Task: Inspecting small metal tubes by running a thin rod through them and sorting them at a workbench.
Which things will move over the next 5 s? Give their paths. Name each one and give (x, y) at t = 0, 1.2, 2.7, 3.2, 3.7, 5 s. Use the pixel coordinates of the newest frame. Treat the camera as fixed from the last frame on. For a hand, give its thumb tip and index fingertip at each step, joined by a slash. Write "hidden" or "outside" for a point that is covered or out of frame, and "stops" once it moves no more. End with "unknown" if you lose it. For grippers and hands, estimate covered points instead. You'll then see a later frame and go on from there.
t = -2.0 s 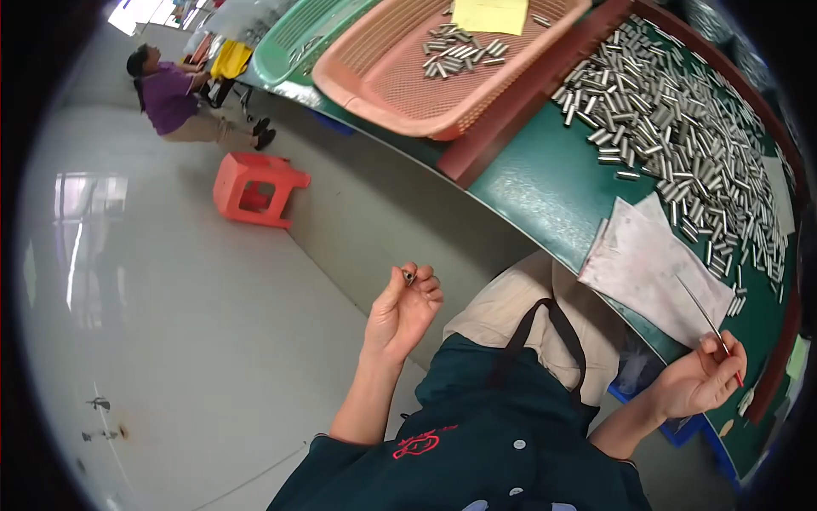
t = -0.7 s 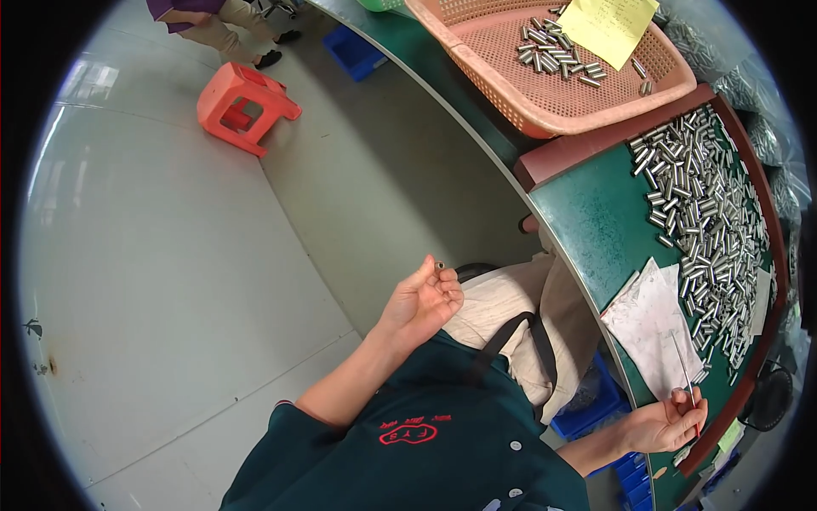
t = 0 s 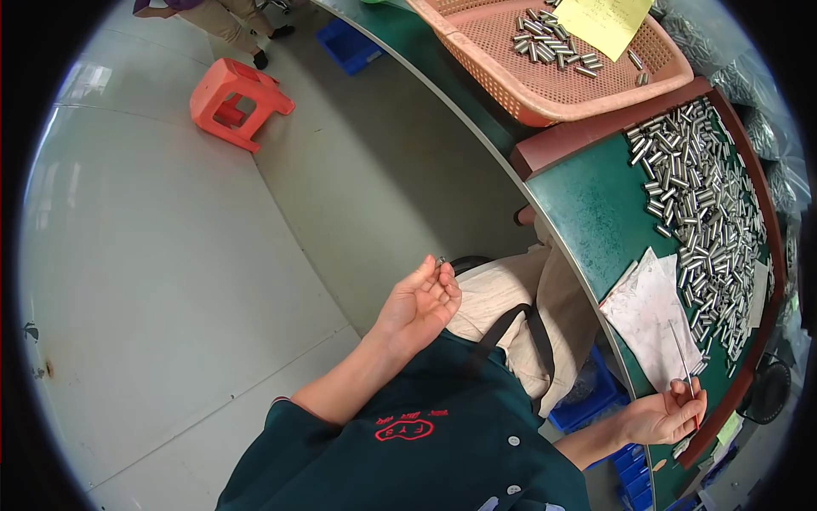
thin metal rod with red handle: (686, 372) (671, 376) (722, 382) (713, 377) (721, 368) (718, 410)
small metal tube: (439, 262) (478, 198) (575, 232) (575, 241) hidden (589, 93)
left hand: (426, 257)/(431, 265) (489, 194)/(491, 184) (607, 227)/(612, 218) (612, 228)/(608, 218) (615, 245)/(616, 226) outside
right hand: (698, 411)/(700, 389) (687, 402)/(685, 391) (743, 402)/(743, 386) (740, 398)/(738, 383) (744, 390)/(741, 379) (729, 449)/(736, 438)

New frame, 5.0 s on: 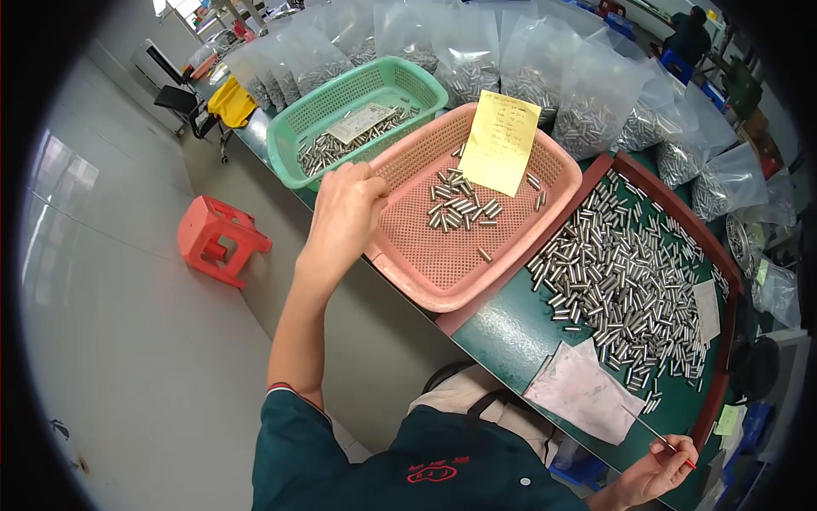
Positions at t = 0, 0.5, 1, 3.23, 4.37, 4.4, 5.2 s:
thin metal rod with red handle: (659, 437) (652, 444) (653, 453) (653, 439) (651, 425) (652, 426) (643, 437)
left hand: (377, 199)/(379, 193) (388, 202)/(385, 205) (386, 206)/(385, 207) (501, 381)/(503, 378) (577, 338)/(584, 333) (577, 337)/(584, 332) (588, 354)/(586, 350)
right hand: (683, 459)/(686, 450) (677, 463)/(670, 454) (676, 471)/(671, 461) (675, 463)/(668, 451) (634, 452)/(643, 439) (634, 452)/(643, 439) (630, 457)/(638, 445)

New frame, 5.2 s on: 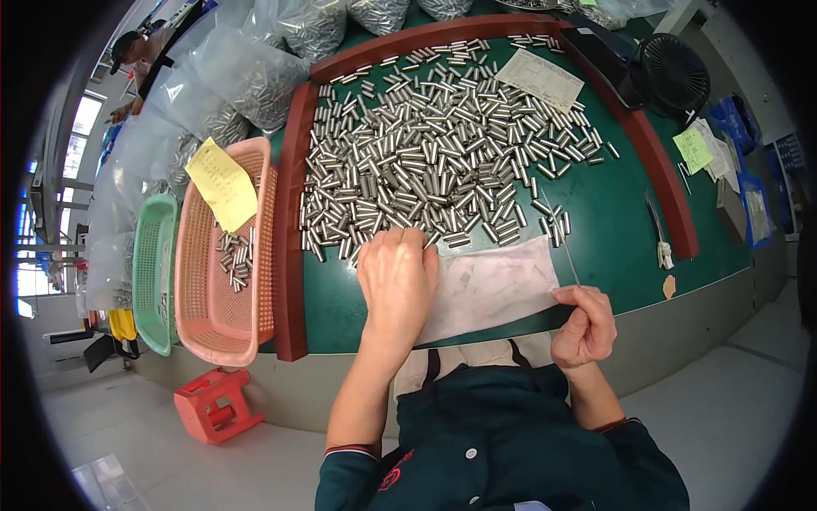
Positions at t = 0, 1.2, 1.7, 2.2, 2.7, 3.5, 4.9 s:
thin metal rod with red handle: (574, 273) (372, 415) (369, 412) (376, 404) (385, 409) (381, 421) (377, 411)
small metal tube: hidden (355, 386) (351, 388) (350, 384) (352, 384) (321, 385) (342, 391)
left hand: (424, 252)/(415, 253) (352, 396)/(354, 389) (352, 398)/(349, 390) (353, 392)/(350, 386) (353, 393)/(346, 389) (323, 390)/(320, 385) (343, 395)/(342, 387)
right hand: (579, 307)/(575, 288) (383, 434)/(374, 420) (379, 426)/(374, 416) (387, 415)/(379, 409) (394, 427)/(390, 414) (396, 440)/(389, 428) (394, 420)/(391, 413)

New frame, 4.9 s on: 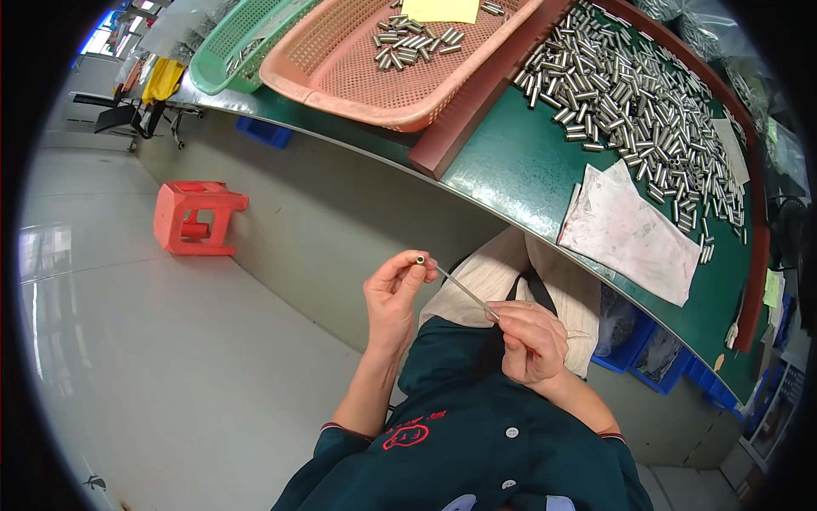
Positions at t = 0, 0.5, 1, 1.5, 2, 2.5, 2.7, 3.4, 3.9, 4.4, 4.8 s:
thin metal rod with red handle: (483, 305) (484, 301) (480, 305) (490, 316) (481, 313) (472, 304) (475, 316) (694, 287) (687, 282) (688, 272) (694, 284)
small metal tube: (420, 261) (429, 263) (427, 263) (415, 259) (425, 272) (422, 264) (413, 267) (549, 211) hidden hidden hidden
left hand: (419, 267)/(423, 255) (431, 272)/(427, 261) (427, 273)/(421, 263) (405, 265)/(406, 259) (411, 271)/(424, 271) (409, 264)/(422, 265) (393, 259)/(404, 258) (539, 211)/(546, 196) (615, 211)/(621, 205) (602, 225)/(602, 217) (628, 241)/(629, 230)
right hand: (496, 329)/(504, 318) (503, 326)/(507, 316) (482, 326)/(492, 313) (491, 350)/(504, 332) (485, 338)/(495, 324) (482, 328)/(485, 319) (478, 337)/(480, 327) (709, 322)/(705, 308) (698, 304)/(697, 295) (688, 278)/(689, 274) (694, 286)/(694, 284)

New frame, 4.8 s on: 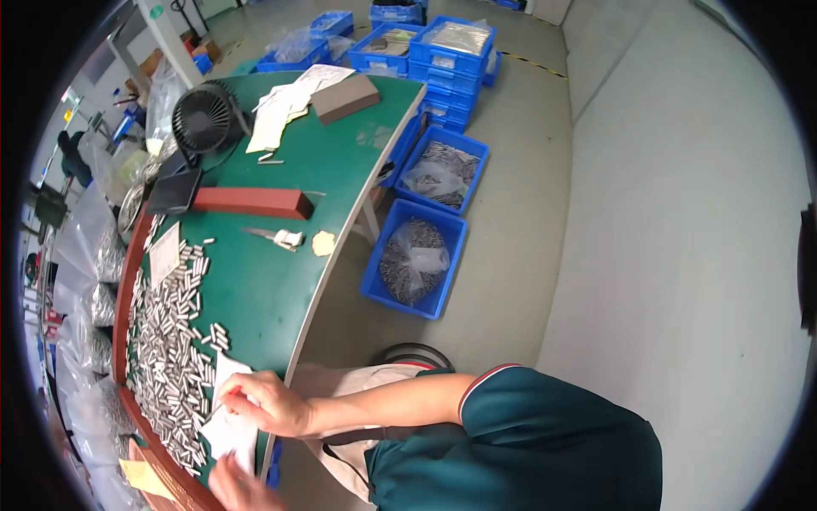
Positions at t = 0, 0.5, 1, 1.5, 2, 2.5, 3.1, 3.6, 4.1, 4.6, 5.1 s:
thin metal rod with red handle: (223, 402) (233, 398) (236, 379) (235, 366) (236, 368) (237, 370) (234, 371) (235, 372) (235, 372) (234, 372) (242, 390)
left hand: (227, 463)/(223, 459) (239, 453)/(237, 455) outside outside outside outside outside outside outside outside outside
right hand: (224, 401)/(224, 400) (243, 391)/(239, 389) (243, 361)/(240, 362) (246, 351)/(237, 356) (243, 357)/(238, 356) (244, 356)/(238, 358) (242, 358)/(237, 358) (243, 358)/(237, 359) (244, 359)/(238, 359) (244, 358)/(235, 362) (252, 373)/(248, 371)

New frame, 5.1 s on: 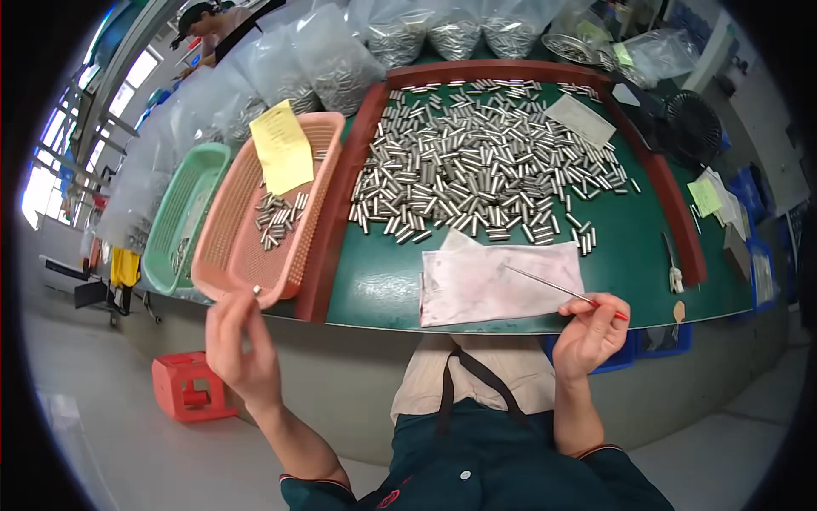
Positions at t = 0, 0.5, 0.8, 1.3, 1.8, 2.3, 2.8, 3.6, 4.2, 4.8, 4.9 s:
thin metal rod with red handle: (567, 291) (572, 287) (572, 292) (571, 294) (565, 292) (505, 339) (397, 383) (393, 391) stops
small metal tube: hidden hidden hidden (474, 222) (469, 220) (346, 346) (363, 365) (358, 368) (354, 370) stops
left hand: (249, 309)/(245, 297) (450, 244)/(455, 233) (471, 234)/(473, 216) (469, 226)/(470, 217) (470, 222)/(466, 214) (331, 348)/(337, 348) (353, 372)/(358, 366) (353, 375)/(354, 369) (347, 377)/(348, 371) stops
right hand: (608, 309)/(599, 299) (614, 307)/(602, 295) (610, 309)/(600, 299) (605, 308)/(596, 300) (600, 309)/(592, 298) (567, 366)/(545, 348) (407, 400)/(408, 386) (401, 410)/(402, 395) (406, 407)/(401, 399) (400, 408)/(400, 394) (398, 405)/(397, 394)

